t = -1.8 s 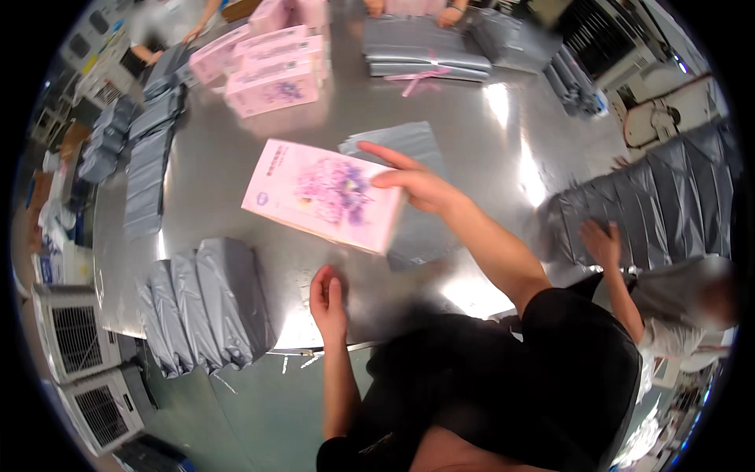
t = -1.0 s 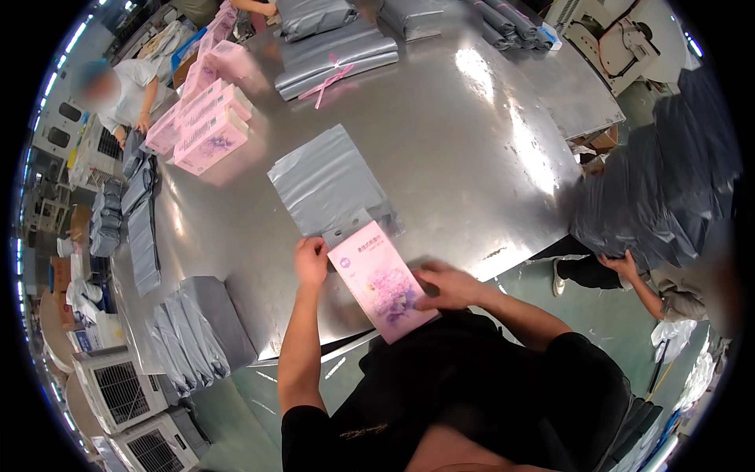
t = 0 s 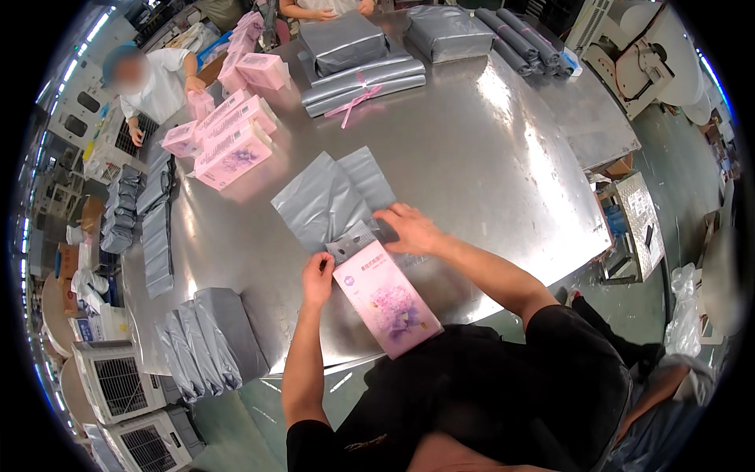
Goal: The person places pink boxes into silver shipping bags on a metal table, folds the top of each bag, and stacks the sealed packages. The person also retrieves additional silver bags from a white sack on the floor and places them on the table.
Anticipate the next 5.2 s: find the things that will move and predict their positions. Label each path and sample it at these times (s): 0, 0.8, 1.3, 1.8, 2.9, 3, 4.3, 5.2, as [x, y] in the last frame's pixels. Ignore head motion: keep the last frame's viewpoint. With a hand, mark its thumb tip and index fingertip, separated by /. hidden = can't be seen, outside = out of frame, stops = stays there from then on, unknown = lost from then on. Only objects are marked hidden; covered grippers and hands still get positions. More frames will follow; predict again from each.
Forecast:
silver shipping bag: [324, 206] [355, 218] [368, 263] [364, 254] [361, 256] [361, 253] [253, 318] [238, 329]
pink floral box: [234, 159] [234, 159] [234, 159] [234, 159] [234, 159] [234, 159] [234, 159] [242, 173]
left hand: [331, 260]/[330, 257] [346, 285]/[339, 279] [367, 326]/[362, 322] [373, 318]/[363, 314] [354, 325]/[362, 311] [355, 325]/[362, 312] [311, 344]/[310, 334] [337, 333]/[324, 325]
right hand: [388, 240]/[379, 216] [404, 261]/[401, 253] [430, 302]/[427, 294] [413, 326]/[410, 320] [446, 274]/[423, 275] [444, 274]/[421, 277] [282, 346]/[276, 294] [247, 180]/[241, 149]

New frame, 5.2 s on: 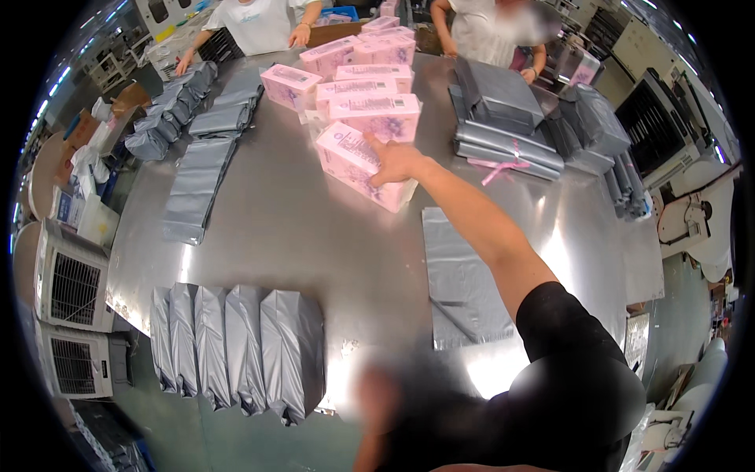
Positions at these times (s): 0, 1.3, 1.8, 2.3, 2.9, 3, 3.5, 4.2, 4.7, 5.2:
pink floral box: [363, 168] [477, 372] [464, 367] [464, 367] [464, 367] [464, 367] hidden hidden hidden hidden
silver shipping bag: [462, 281] [462, 281] [474, 256] [467, 255] [471, 282] [466, 275] [470, 311] [473, 311] [484, 326] [470, 302]
left hand: [390, 381]/[379, 369] [431, 323]/[434, 315] [430, 301]/[430, 299] [423, 304]/[422, 302] [438, 338]/[435, 328] [434, 336]/[428, 327] [435, 369]/[430, 366] [433, 379]/[437, 372] [435, 382]/[450, 375] [425, 342]/[427, 345]
right hand: [375, 182]/[378, 141] [499, 399]/[498, 360] [506, 315]/[510, 309] [499, 311]/[503, 297] [495, 328]/[498, 320] [491, 329]/[494, 320] [493, 377]/[496, 374] [454, 392]/[456, 389] [534, 356]/[523, 351] [496, 331]/[491, 333]

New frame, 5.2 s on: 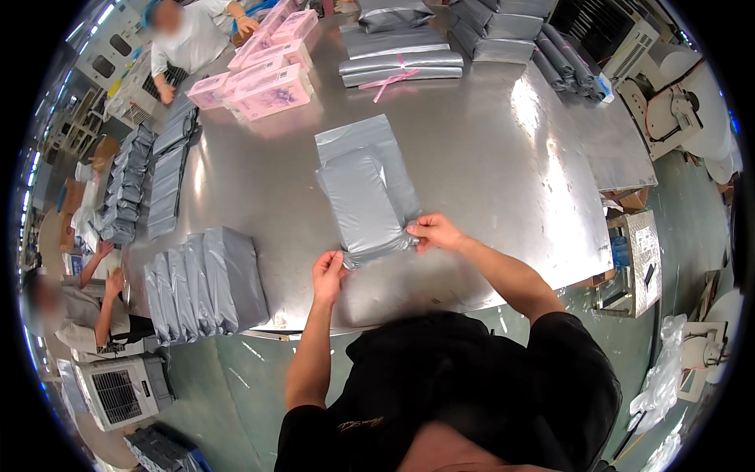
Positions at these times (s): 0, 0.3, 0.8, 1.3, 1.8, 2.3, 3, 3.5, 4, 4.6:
silver shipping bag: [362, 203] [366, 202] [352, 259] [243, 276] [233, 275] [233, 275] [233, 275] [233, 275] hidden hidden
pink floral box: [272, 94] [272, 94] [272, 94] [272, 94] [270, 95] [320, 158] [383, 268] [383, 268] [383, 268] hidden
silver shipping bag: [357, 135] [357, 135] [357, 135] [357, 135] [357, 135] [357, 135] [366, 166] [359, 162] [371, 194] [370, 213]
left hand: [340, 252]/[345, 256] [348, 247]/[347, 246] [346, 301]/[357, 274] [312, 329]/[325, 325] [327, 276]/[323, 270] [316, 268]/[313, 261] [341, 229]/[341, 223] [335, 223]/[334, 220] [353, 266]/[346, 258] [361, 288]/[358, 287]
right hand: [409, 229]/[409, 233] [405, 232]/[407, 225] [405, 277]/[385, 257] [261, 300]/[273, 265] [300, 86]/[299, 67] [345, 144]/[347, 124] [418, 265]/[419, 247] [404, 208]/[403, 203] [414, 252]/[411, 242] [384, 280]/[385, 275]

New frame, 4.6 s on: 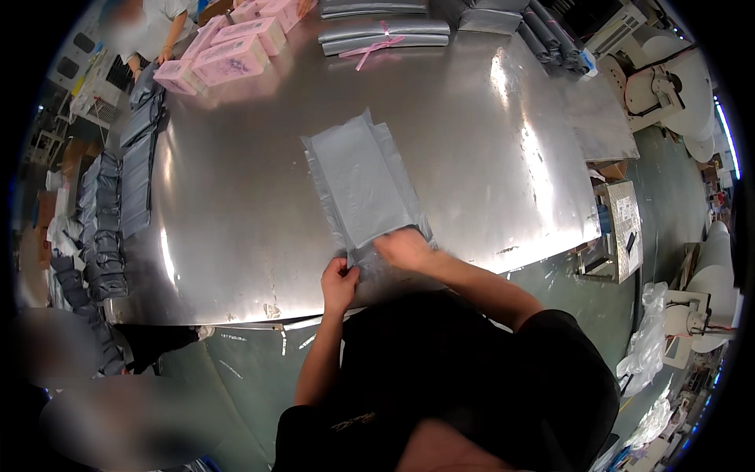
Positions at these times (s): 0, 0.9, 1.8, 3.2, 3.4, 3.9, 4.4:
silver shipping bag: [360, 186] [355, 194] [297, 214] [198, 261] stops
pink floral box: [230, 61] [230, 61] [230, 61] [395, 235] [389, 261] [383, 271] [383, 271]
silver shipping bag: [398, 165] [398, 165] [398, 165] [398, 165] [398, 165] [354, 160] [348, 181]
left hand: [356, 266]/[353, 265] [340, 268]/[350, 255] [284, 256]/[291, 243] [346, 237]/[343, 224] [339, 240]/[336, 232] [327, 219]/[326, 218] [338, 247]/[333, 243]
right hand: [381, 256]/[381, 250] [437, 229]/[417, 228] [326, 218]/[319, 189] [431, 254]/[425, 231] [419, 289]/[416, 260] [415, 253]/[423, 245] [401, 220]/[400, 214]

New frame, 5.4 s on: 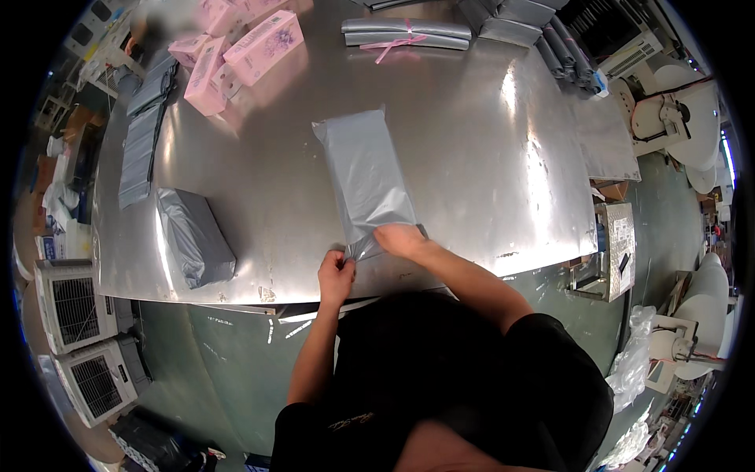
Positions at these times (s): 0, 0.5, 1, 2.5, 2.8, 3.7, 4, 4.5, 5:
silver shipping bag: [368, 179] [362, 182] [357, 180] [217, 225] [217, 225] [217, 225] [217, 225] hidden hidden
left hand: [351, 258]/[348, 261] [344, 262]/[344, 256] [339, 258]/[349, 248] [270, 360]/[275, 354] [320, 402]/[321, 401] [158, 385]/[154, 381] [122, 350]/[121, 348] [101, 320]/[102, 316] [95, 277]/[97, 277]
right hand: [374, 242]/[379, 240] [394, 284]/[393, 279] [433, 223]/[410, 220] [265, 269]/[265, 260] [261, 354]/[265, 347] [104, 327]/[106, 325] [89, 275]/[90, 273] [122, 200]/[124, 198] [131, 183]/[133, 179]

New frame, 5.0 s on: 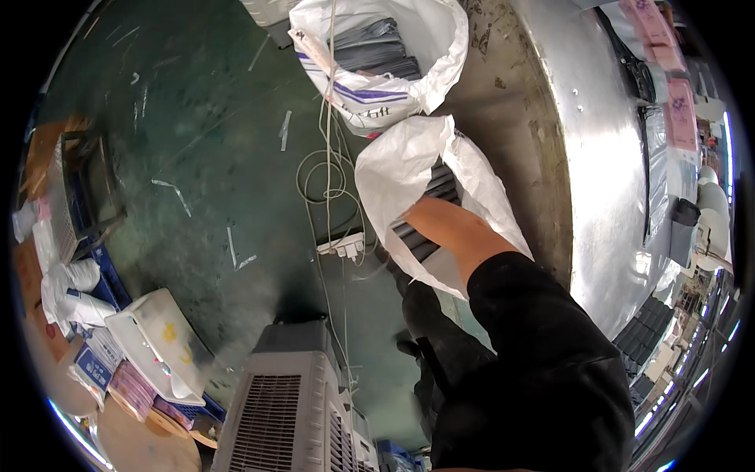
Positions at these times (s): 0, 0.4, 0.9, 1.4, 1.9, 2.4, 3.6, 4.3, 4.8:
bundle of silver bags: [429, 201] [431, 199] [426, 217] [422, 215] [419, 215] [425, 212] [438, 197] [432, 196] [479, 330]
left hand: [371, 403]/[364, 399] [364, 405]/[356, 401] [360, 406]/[352, 401] [355, 403]/[347, 397] [353, 404]/[346, 399] [347, 403]/[340, 398] [337, 395]/[329, 390] [353, 405]/[347, 401] [374, 404]/[370, 401]
right hand: [364, 185]/[357, 175] [362, 189]/[356, 178] [389, 192]/[376, 181] [436, 205]/[408, 195] [380, 200]/[368, 182] [364, 191]/[361, 178] [394, 183]/[394, 165] [407, 190]/[399, 172] [503, 258]/[510, 203]

